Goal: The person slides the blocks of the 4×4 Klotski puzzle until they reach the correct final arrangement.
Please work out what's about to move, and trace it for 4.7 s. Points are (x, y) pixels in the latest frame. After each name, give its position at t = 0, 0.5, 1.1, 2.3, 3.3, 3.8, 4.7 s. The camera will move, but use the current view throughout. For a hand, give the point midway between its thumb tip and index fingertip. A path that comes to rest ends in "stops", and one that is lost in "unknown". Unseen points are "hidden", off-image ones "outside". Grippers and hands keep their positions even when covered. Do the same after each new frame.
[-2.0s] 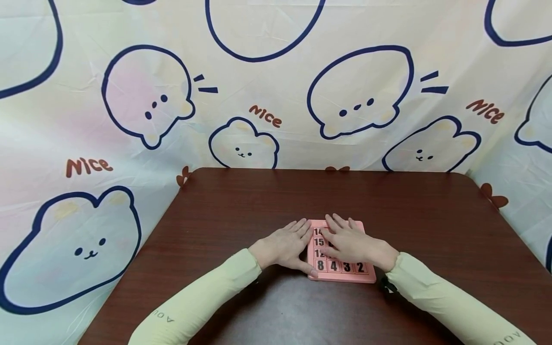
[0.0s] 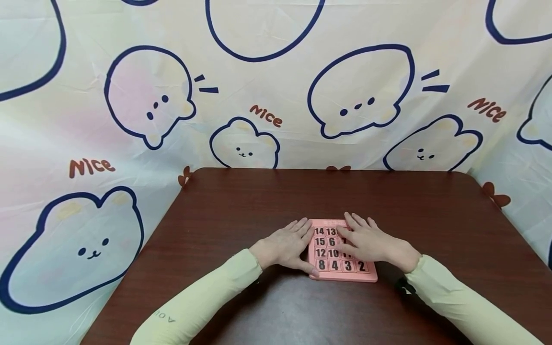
pink number 9 tile: (354, 232) (354, 232) (353, 232) (342, 232) stops

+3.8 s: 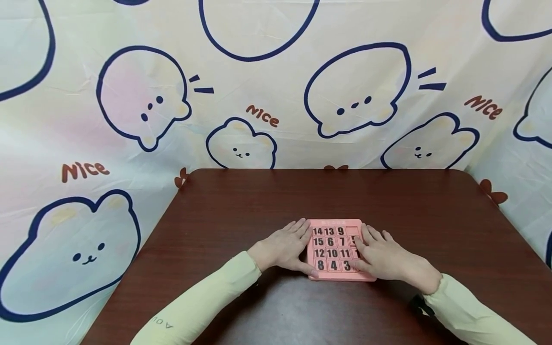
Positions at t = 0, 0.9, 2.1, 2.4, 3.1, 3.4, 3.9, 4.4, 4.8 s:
pink number 1 tile: hidden hidden (357, 253) (356, 251) (354, 242) stops
pink number 2 tile: (360, 266) (360, 266) (360, 266) (360, 266) (360, 266) (360, 266) (360, 266) (358, 260) (357, 253)
right hand: (347, 251) (346, 241) (353, 265) (353, 264) (350, 254) (352, 258) (355, 279) (354, 274) (353, 267)

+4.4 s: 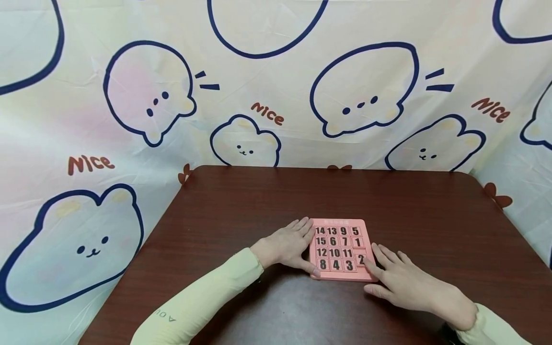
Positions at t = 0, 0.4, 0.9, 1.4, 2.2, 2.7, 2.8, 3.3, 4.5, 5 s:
pink number 3 tile: (349, 265) (349, 265) (349, 265) (352, 265) (363, 266) hidden hidden hidden hidden hidden
right hand: (357, 274) (356, 267) (344, 278) (343, 279) (352, 278) (331, 280) (329, 281) (335, 280) (328, 276) (320, 278)

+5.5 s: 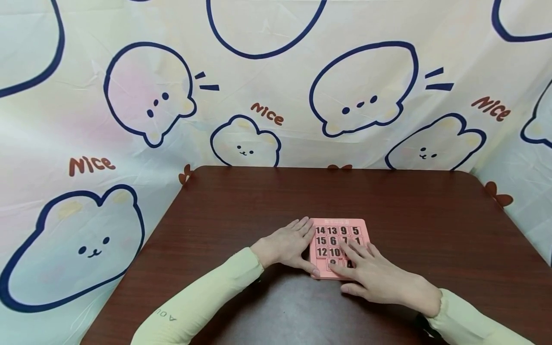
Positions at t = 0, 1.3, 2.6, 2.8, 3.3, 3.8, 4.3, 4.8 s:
pink number 12 tile: (323, 252) (322, 253) (323, 265) stops
pink number 15 tile: (322, 241) (322, 241) (322, 241) (322, 241) (321, 241) (321, 246) (322, 252) (322, 253)
right hand: (329, 277) (323, 260) (324, 258) (323, 252) (320, 247) (320, 254) (322, 260) (323, 245)

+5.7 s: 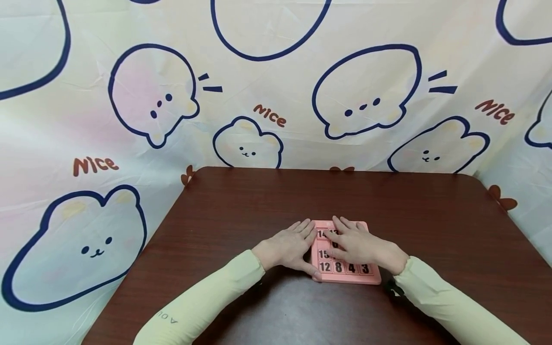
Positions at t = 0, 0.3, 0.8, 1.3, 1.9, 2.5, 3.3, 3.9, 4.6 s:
pink number 9 tile: (346, 232) (346, 232) (346, 232) (346, 232) (346, 232) (346, 232) (344, 233) (334, 233) (334, 233)
right hand: (320, 242) (321, 247) (326, 246) (330, 242) (321, 242) (329, 241) (337, 242) (328, 243) (350, 240)

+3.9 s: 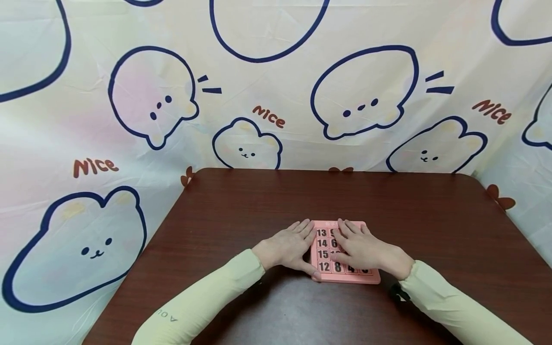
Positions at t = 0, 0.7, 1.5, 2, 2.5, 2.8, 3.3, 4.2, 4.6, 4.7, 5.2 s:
pink number 2 tile: hidden hidden hidden hidden hidden hidden (361, 255) (360, 254) (360, 250) (359, 248) (358, 244)
right hand: (327, 242) (349, 240) (337, 242) (340, 247) (349, 259) (350, 259) (348, 251) (355, 270) (353, 267) (352, 264) (354, 259)

